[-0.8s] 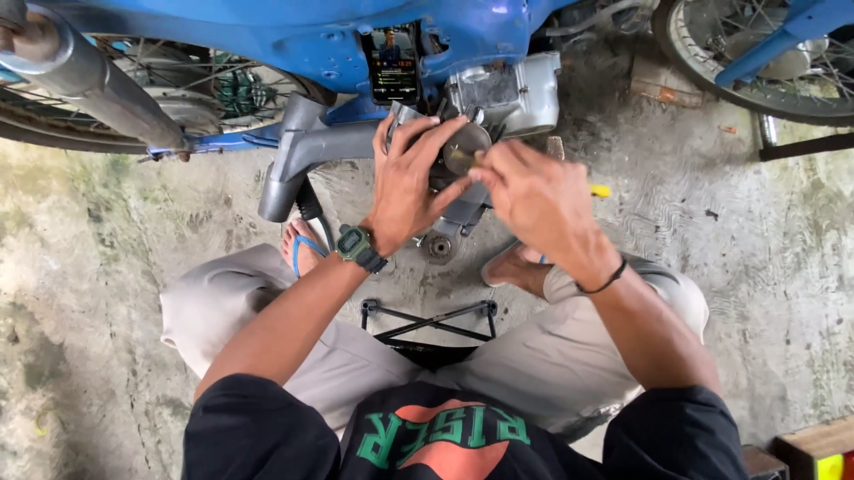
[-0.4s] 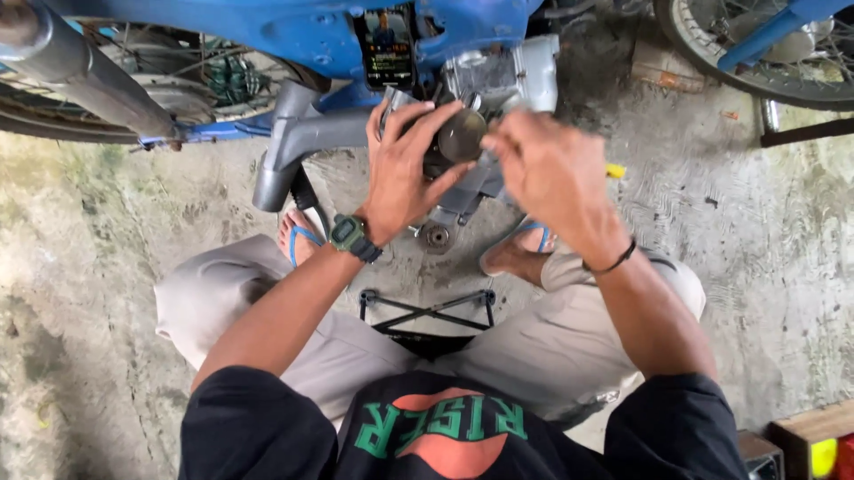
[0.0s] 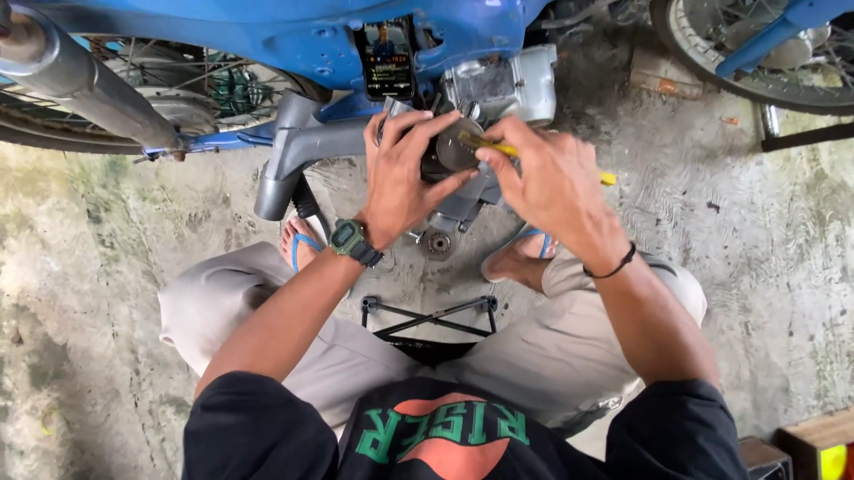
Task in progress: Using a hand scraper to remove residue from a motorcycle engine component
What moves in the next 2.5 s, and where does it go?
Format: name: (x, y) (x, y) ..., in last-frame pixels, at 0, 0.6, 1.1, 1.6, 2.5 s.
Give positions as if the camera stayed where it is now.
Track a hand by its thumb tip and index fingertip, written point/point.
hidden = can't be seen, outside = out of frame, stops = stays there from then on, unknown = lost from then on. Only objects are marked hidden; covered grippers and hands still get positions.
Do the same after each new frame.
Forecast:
yellow-handled scraper knife: (538, 157) (532, 167) (519, 180) (537, 173) (510, 199)
left hand: (473, 174)/(455, 115) (468, 180)/(457, 113) (455, 178)/(452, 116) stops
right hand: (486, 154)/(493, 139) (480, 152)/(492, 156) (466, 162)/(484, 169) (476, 149)/(498, 155) (470, 163)/(485, 176)

